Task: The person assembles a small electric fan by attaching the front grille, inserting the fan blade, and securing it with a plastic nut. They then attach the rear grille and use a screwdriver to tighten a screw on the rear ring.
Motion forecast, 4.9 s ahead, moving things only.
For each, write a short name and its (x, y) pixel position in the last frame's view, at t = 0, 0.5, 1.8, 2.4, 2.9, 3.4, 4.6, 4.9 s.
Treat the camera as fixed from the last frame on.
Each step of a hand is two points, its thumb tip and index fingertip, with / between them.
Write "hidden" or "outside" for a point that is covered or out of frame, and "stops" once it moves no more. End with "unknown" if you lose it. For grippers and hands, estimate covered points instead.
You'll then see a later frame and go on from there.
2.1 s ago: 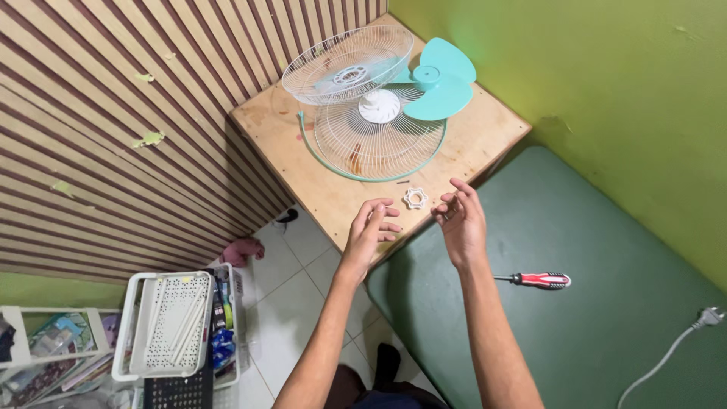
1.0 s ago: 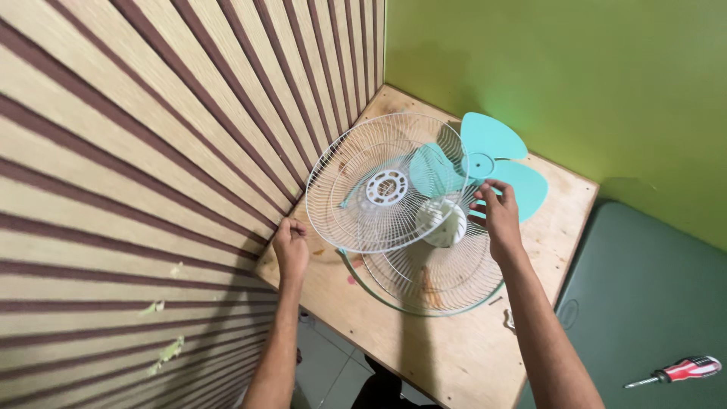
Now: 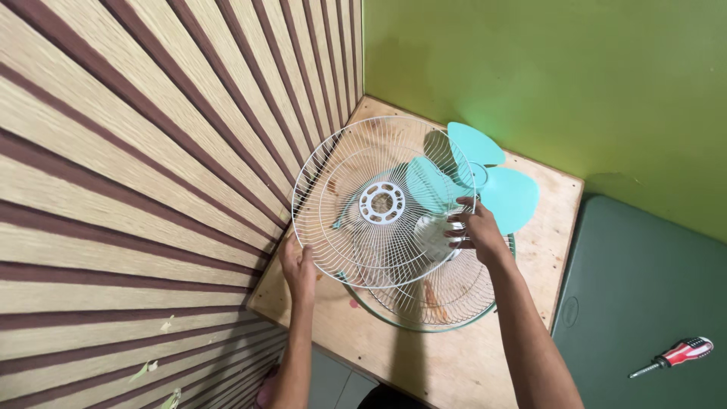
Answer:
white wire rear grille: (383, 202) (413, 196) outside outside outside hidden outside hidden
left hand: (308, 245)/(298, 233) (323, 242)/(312, 223) outside outside outside outside outside unknown
right hand: (461, 215)/(459, 202) (504, 230)/(498, 209) outside outside outside outside outside unknown

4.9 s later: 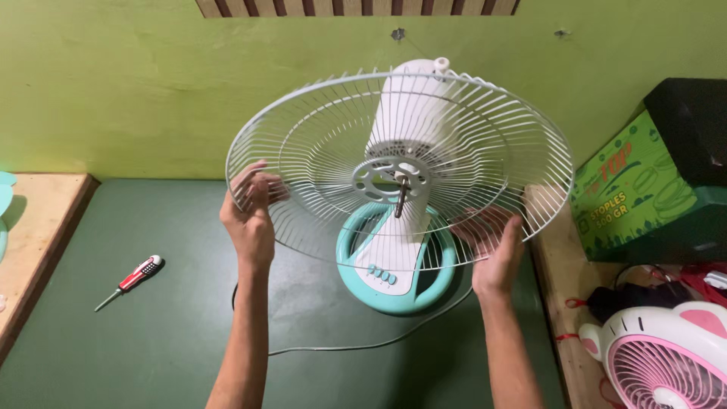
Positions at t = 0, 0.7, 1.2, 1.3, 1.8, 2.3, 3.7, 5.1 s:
white wire rear grille: (395, 175) (427, 166) (433, 164) (429, 165) (414, 189) (414, 180) (417, 169) (418, 173)
left hand: (261, 180)/(263, 165) (293, 190)/(295, 175) (299, 192)/(300, 176) (294, 199)/(292, 179) (278, 221)/(292, 203) (280, 223)/(297, 212) (309, 218)/(320, 210) (321, 219)/(324, 211)
right hand: (520, 220)/(488, 208) (562, 200)/(537, 190) (576, 197)/(547, 190) (576, 193)/(557, 182) (550, 129)/(549, 128) (539, 191)/(526, 181) (553, 155)/(540, 149) (545, 148)/(539, 149)

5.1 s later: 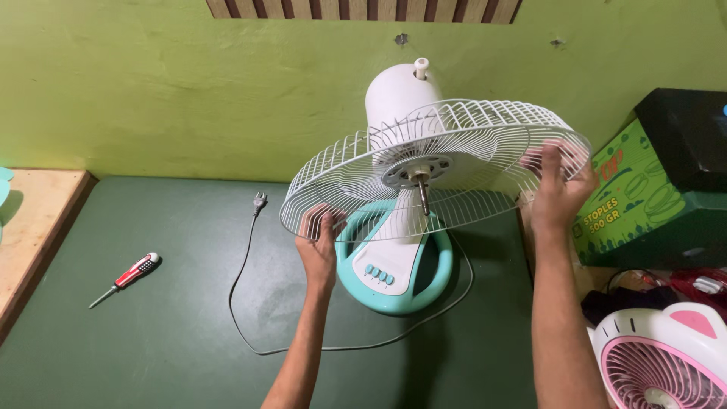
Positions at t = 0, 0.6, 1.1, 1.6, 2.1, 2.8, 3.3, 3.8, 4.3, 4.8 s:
white wire rear grille: (423, 169) (426, 174) (475, 184) stops
white plastic nut: hidden outside outside outside outside outside outside (9, 314) (4, 308) (4, 291)
left hand: (327, 215)/(329, 206) (331, 237)/(316, 223) (272, 304)/(270, 291) (91, 407)/(98, 391) outside outside outside outside outside outside
right hand: (550, 145)/(543, 146) (514, 260)/(523, 256) (313, 299)/(311, 294) (133, 376)/(131, 376) outside outside (9, 310)/(24, 311) (18, 326)/(44, 302) (9, 316)/(39, 302) (16, 299)/(47, 281)

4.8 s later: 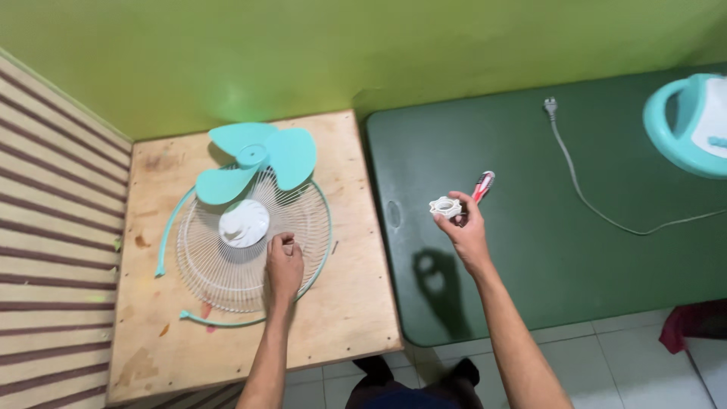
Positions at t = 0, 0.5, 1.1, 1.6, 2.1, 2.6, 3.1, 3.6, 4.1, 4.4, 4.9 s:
white plastic nut: (445, 207) (626, 231) outside outside outside outside outside outside outside outside outside
left hand: (298, 245)/(293, 236) (582, 234)/(596, 229) outside outside outside outside outside outside outside outside outside
right hand: (436, 217)/(447, 196) (607, 241)/(625, 209) outside outside outside outside outside outside outside outside outside

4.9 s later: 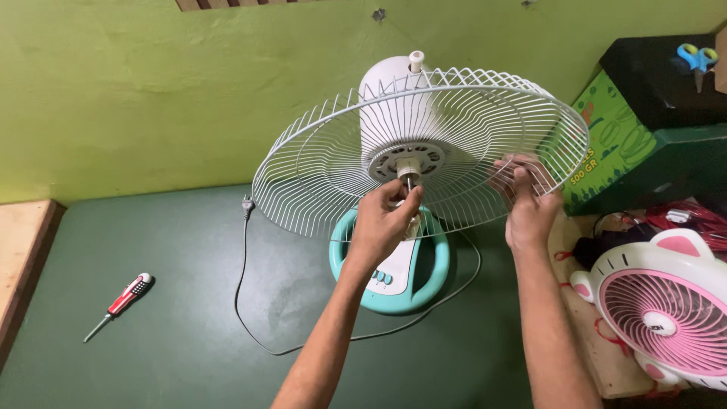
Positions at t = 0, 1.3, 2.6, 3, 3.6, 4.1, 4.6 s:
white plastic nut: (411, 226) (398, 215) (418, 178) (416, 176) (419, 169) stops
left hand: (421, 189)/(413, 207) (416, 228)/(393, 202) (429, 186)/(413, 165) (418, 190)/(417, 167) (423, 185)/(423, 160) (425, 193)/(423, 157) (419, 189)/(419, 160)

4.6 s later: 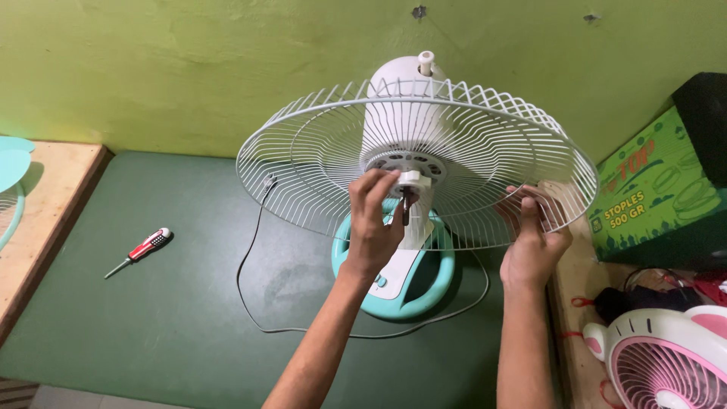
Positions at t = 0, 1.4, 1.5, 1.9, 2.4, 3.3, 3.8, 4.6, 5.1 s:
left hand: (407, 201)/(404, 173) (406, 201)/(397, 165) (405, 201)/(401, 167) (407, 204)/(395, 170) (408, 204)/(398, 171) (409, 198)/(409, 169) (408, 202)/(411, 178) (402, 209)/(392, 176) (405, 206)/(386, 168)
right hand: (528, 199)/(528, 190) (534, 191)/(534, 181) (535, 193)/(535, 182) (543, 187)/(543, 177) (535, 195)/(537, 186) (532, 196)/(534, 186) stops

